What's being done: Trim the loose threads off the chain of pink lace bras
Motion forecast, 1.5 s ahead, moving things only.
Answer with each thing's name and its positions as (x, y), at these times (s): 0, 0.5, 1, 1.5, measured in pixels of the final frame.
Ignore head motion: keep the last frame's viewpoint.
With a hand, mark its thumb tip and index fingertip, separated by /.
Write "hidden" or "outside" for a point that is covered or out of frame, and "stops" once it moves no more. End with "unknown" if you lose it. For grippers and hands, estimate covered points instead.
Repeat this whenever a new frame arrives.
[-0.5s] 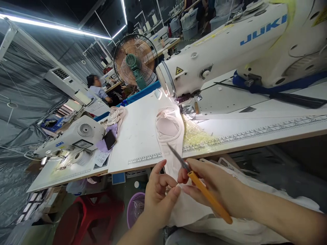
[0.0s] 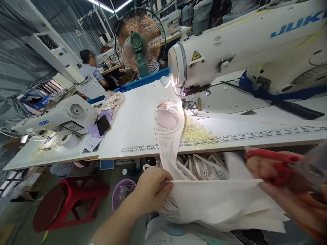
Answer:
scissors with red and orange handles: (203, 180) (212, 187) (220, 193) (238, 180)
pink lace bra: (209, 201) (197, 207) (188, 199) (201, 206)
left hand: (169, 184)/(174, 184) (193, 190)/(193, 196) (159, 173)/(169, 173) (195, 178)/(192, 147)

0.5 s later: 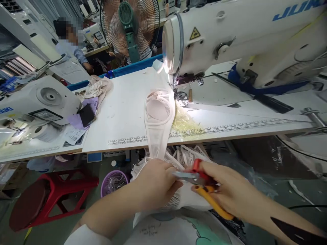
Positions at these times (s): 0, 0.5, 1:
scissors with red and orange handles: (199, 177) (205, 182) (224, 169)
pink lace bra: (184, 196) (176, 190) (189, 196)
left hand: (181, 180)/(181, 185) (149, 165)/(158, 165) (184, 170)/(184, 139)

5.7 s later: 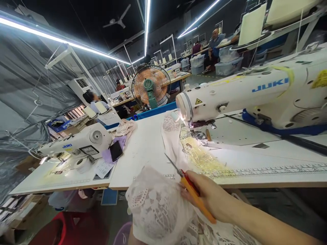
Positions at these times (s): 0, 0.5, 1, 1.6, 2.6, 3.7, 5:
scissors with red and orange handles: (188, 184) (190, 190) (191, 197) (175, 197) (176, 189) (203, 219) (191, 188)
pink lace bra: (158, 208) (187, 224) (218, 242) (220, 237) (221, 230) (180, 231) (216, 238)

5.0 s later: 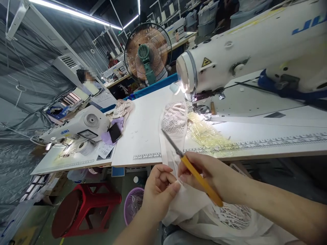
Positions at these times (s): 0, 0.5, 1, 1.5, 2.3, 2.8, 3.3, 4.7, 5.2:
scissors with red and orange handles: (189, 165) (196, 180) (204, 194) (214, 190) (244, 166) (242, 177) (241, 186) (196, 203) (217, 188)
pink lace bra: (212, 210) (216, 203) (207, 216) (192, 209) (215, 218) (209, 212) (208, 212) (184, 221) hidden
left hand: (178, 182)/(171, 172) (174, 187)/(178, 187) (195, 194)/(198, 202) (160, 182)/(170, 178) (216, 184)/(209, 148) (213, 176)/(204, 185) (209, 175)/(201, 181) (162, 177)/(170, 184) unknown

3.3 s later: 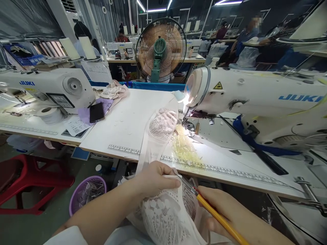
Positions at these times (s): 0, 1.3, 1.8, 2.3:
scissors with red and orange handles: (200, 199) (159, 206) (180, 196) (201, 187)
pink lace bra: (169, 216) (144, 221) hidden hidden
left hand: (180, 184)/(171, 187) (137, 175)/(141, 184) unknown
right hand: (198, 219)/(206, 212) (177, 199)/(171, 207) unknown

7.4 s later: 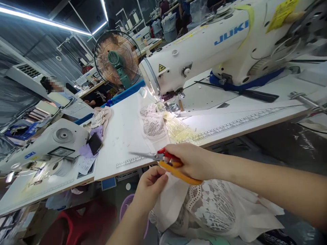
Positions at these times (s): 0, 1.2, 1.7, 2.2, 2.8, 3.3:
scissors with red and orange handles: (166, 161) (182, 172) (201, 176) (223, 181) (215, 181) hidden
pink lace bra: (202, 204) (222, 208) (212, 209) (203, 211) (187, 210) (189, 219)
left hand: (168, 176)/(169, 177) (190, 177)/(191, 174) unknown
right hand: (172, 174)/(177, 165) (185, 196)/(182, 179) unknown

